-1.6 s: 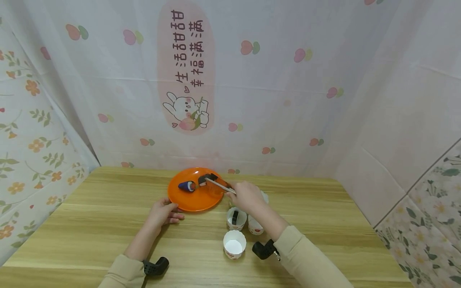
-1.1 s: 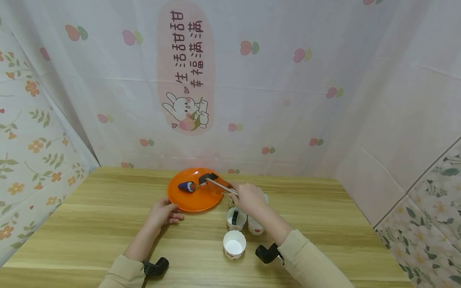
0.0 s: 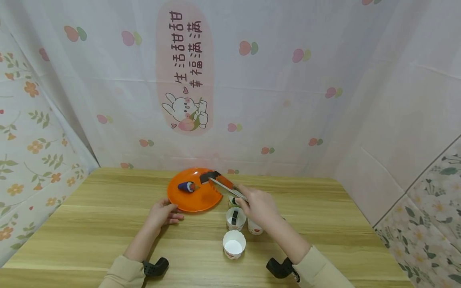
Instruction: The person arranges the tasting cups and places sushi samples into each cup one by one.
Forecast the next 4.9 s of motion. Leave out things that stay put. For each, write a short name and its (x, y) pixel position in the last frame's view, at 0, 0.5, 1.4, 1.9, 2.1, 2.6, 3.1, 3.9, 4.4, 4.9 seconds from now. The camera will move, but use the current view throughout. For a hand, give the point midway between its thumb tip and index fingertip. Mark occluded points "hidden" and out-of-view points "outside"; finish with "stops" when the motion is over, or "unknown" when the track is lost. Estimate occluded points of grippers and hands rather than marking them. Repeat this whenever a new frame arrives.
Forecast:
metal tongs: (238, 194) (246, 198) (265, 206) (276, 210) (279, 212) (287, 217) (293, 222) (299, 226) (299, 228) (298, 230)
black seaweed sushi with red topping: (207, 177) (214, 177) (230, 184) (238, 189) (241, 190) (248, 195) (254, 204) (258, 210) (259, 220) (257, 219)
right hand: (238, 195) (247, 197) (267, 206) (279, 212) (282, 214) (291, 219) (299, 225) (302, 229) (301, 230) (297, 231)

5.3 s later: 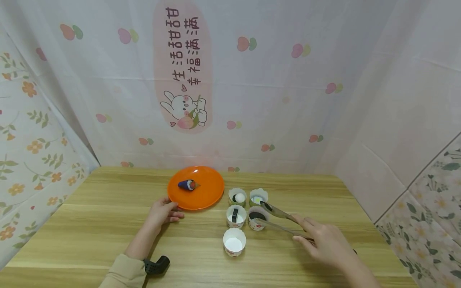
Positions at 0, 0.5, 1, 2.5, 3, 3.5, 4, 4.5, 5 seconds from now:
metal tongs: (297, 227) (294, 225) (286, 219) (248, 201) (237, 198) (230, 195) (225, 194) (222, 191) (218, 190)
right hand: (295, 228) (292, 225) (286, 218) (248, 200) (238, 198) (231, 194) (226, 193) (221, 191) (217, 191)

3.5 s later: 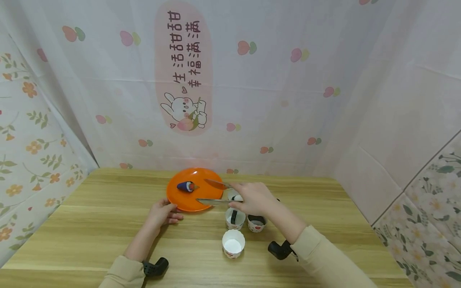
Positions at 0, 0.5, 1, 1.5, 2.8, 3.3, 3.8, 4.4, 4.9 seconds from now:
metal tongs: (229, 197) (224, 195) (221, 193) (217, 192) (210, 191) (211, 191) (213, 193) (216, 193) (220, 194)
right hand: (230, 195) (225, 194) (221, 193) (216, 192) (210, 194) (212, 194) (213, 195) (217, 196) (220, 196)

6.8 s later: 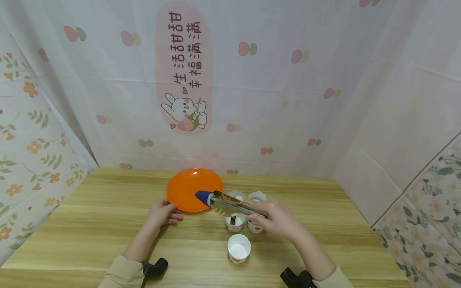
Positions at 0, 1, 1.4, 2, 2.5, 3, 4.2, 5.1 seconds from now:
metal tongs: (245, 207) (260, 220) (268, 226) (278, 233) (286, 238) (290, 241) (283, 243) (283, 241)
dark blue cone hand-roll sushi: (205, 198) (218, 213) (224, 220) (231, 230) (237, 235) (240, 242) (238, 249) (238, 249)
right hand: (248, 210) (264, 223) (270, 228) (279, 235) (286, 240) (287, 244) (278, 244) (280, 240)

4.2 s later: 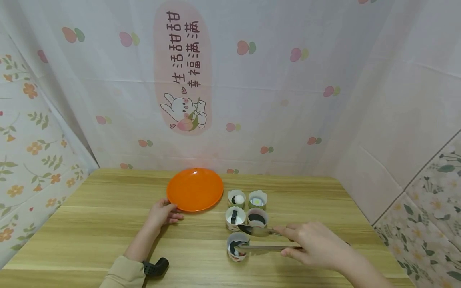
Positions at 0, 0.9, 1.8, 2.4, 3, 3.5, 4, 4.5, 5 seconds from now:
metal tongs: (283, 242) (283, 240) (289, 223) (293, 217) (296, 215) (300, 215) (301, 216) stops
right hand: (279, 243) (280, 239) (287, 222) (291, 215) (293, 211) (297, 212) (299, 213) stops

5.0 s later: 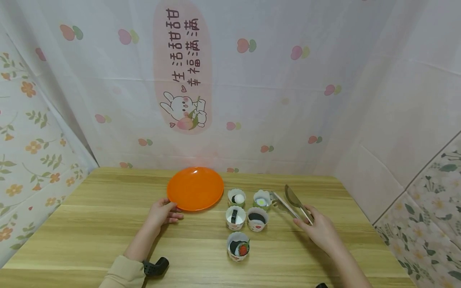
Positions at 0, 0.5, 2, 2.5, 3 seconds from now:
metal tongs: (304, 216) (306, 215) (314, 218) (314, 219) (310, 220)
right hand: (302, 214) (303, 212) (315, 213) stops

